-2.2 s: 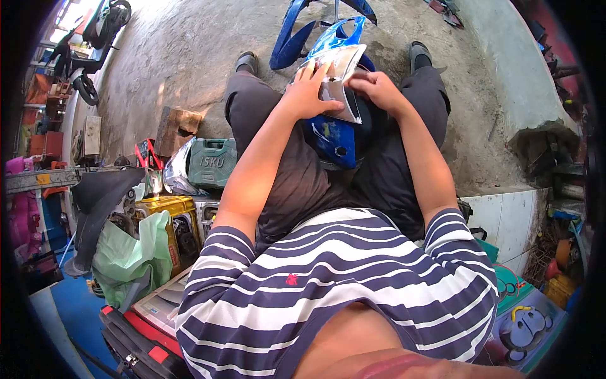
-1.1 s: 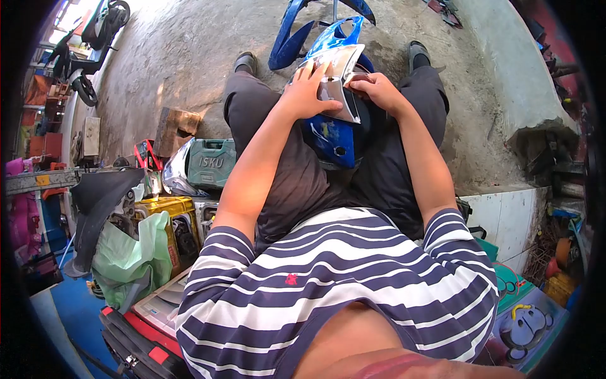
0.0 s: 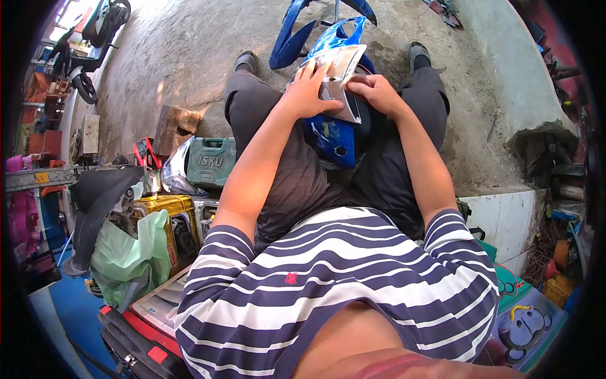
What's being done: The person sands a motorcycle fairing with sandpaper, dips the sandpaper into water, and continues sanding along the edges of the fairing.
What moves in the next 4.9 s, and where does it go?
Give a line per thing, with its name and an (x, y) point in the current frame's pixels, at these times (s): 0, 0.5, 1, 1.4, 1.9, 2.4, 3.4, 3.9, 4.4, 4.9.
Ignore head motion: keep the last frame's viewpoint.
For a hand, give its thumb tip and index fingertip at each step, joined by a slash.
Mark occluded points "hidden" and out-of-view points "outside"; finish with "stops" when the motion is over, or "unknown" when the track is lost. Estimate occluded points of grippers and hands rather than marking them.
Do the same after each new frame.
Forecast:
small piece of sandpaper: (355, 81) (362, 72) (363, 72) (364, 72) (359, 79) (364, 73) (366, 62) (354, 81) stops
right hand: (350, 86)/(343, 86) (354, 79)/(348, 77) (355, 75)/(349, 76) (355, 77)/(351, 75) (353, 86)/(349, 82) (355, 80)/(353, 78) (363, 65)/(357, 63) (347, 87)/(344, 85) (347, 91)/(342, 89) (346, 90)/(342, 89)

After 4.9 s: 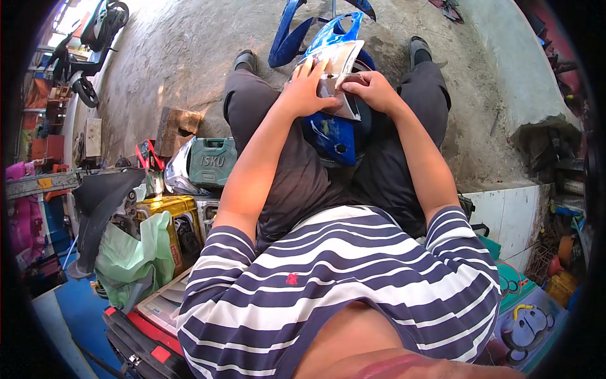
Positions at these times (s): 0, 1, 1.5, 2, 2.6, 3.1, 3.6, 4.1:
right hand: (344, 87)/(341, 86) (346, 85)/(341, 84) (347, 79)/(343, 79) (344, 86)/(339, 85) (347, 85)/(343, 85) (350, 76)/(345, 76) stops

